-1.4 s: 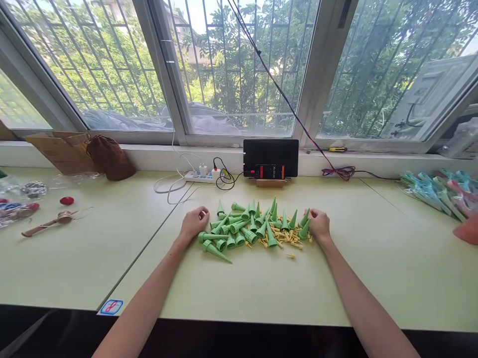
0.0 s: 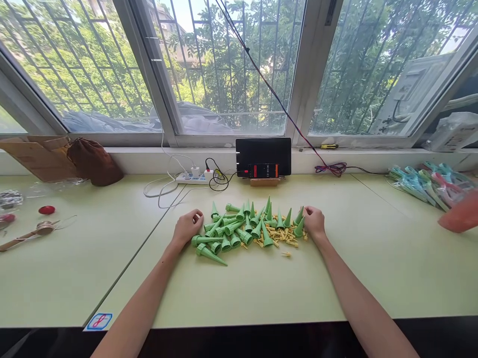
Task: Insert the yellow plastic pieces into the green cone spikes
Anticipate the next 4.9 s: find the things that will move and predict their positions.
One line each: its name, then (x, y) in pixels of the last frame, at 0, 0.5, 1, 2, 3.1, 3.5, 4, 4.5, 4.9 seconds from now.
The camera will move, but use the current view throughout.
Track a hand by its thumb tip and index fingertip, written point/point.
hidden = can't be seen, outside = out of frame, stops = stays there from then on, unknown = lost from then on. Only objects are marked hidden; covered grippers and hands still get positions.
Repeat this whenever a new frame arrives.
green cone spike: (288, 219) (288, 219) (288, 219) (289, 209) (262, 235) (253, 220) (249, 216) stops
left hand: (203, 217)/(203, 219) (204, 217)/(204, 219) (204, 218)/(204, 219) (194, 208)/(195, 211) (263, 244)/(262, 236) (256, 232)/(254, 228) (252, 230)/(250, 223) stops
right hand: (302, 207)/(301, 216) (311, 198)/(306, 206) (296, 207)/(295, 207) (300, 207)/(299, 209) (274, 222)/(273, 225) (274, 220)/(272, 225) (274, 219)/(280, 230) (272, 229)/(270, 229) (272, 230)/(270, 233)

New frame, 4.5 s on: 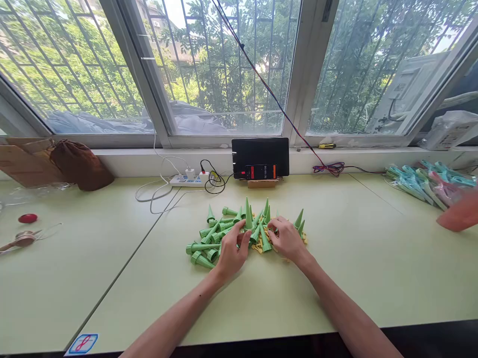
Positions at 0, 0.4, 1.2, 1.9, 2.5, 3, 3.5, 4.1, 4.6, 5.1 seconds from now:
green cone spike: (249, 217) (248, 217) (251, 218) (255, 225) stops
left hand: (250, 232)/(249, 225) (249, 232)/(249, 225) (252, 230)/(254, 227) (254, 229)/(257, 232) (260, 234)/(261, 238) (256, 232)/(260, 232) (259, 233)/(258, 234) stops

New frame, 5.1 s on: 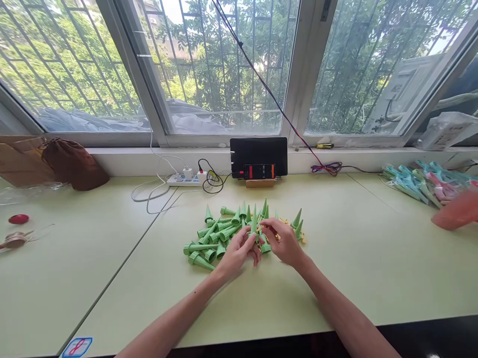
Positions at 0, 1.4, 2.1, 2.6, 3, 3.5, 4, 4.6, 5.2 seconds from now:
right hand: (265, 229)/(259, 228) (260, 230)/(266, 237) (262, 228)/(271, 240) (262, 228)/(267, 240) (260, 232)/(260, 232) stops

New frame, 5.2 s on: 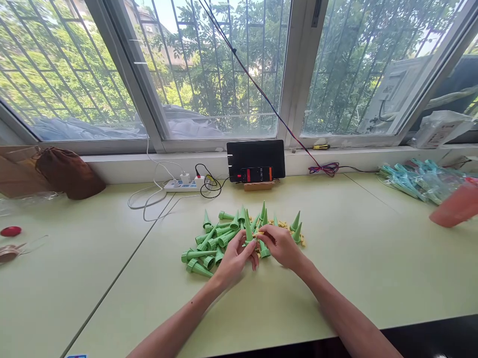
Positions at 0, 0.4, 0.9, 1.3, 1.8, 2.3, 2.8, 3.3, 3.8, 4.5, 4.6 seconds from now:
left hand: (258, 241)/(256, 241) (259, 241)/(258, 238) (259, 241)/(258, 239) (260, 242)/(260, 238) (258, 241)/(257, 233) (258, 241)/(259, 231) (258, 242)/(259, 235) (258, 242)/(260, 232) (255, 237)/(254, 234) stops
right hand: (260, 235)/(259, 240) (260, 235)/(260, 240) (260, 234)/(261, 241) (260, 234)/(262, 242) (260, 234)/(263, 242) (260, 234)/(263, 242) (261, 234)/(267, 245) (262, 233)/(269, 245) (262, 234)/(256, 231) (260, 235)/(257, 238) (261, 234)/(259, 239)

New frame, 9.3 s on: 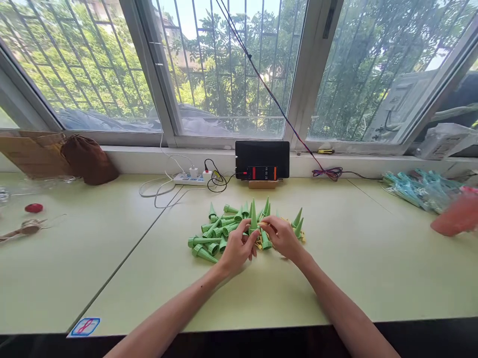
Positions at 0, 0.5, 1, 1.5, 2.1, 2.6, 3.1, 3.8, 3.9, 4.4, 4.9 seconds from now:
right hand: (264, 224)/(261, 228) (263, 224)/(261, 229) (264, 224)/(269, 235) (265, 222)/(272, 236) (265, 223)/(271, 235) (262, 227)/(262, 228) (263, 226)/(267, 234) (265, 224)/(274, 236) stops

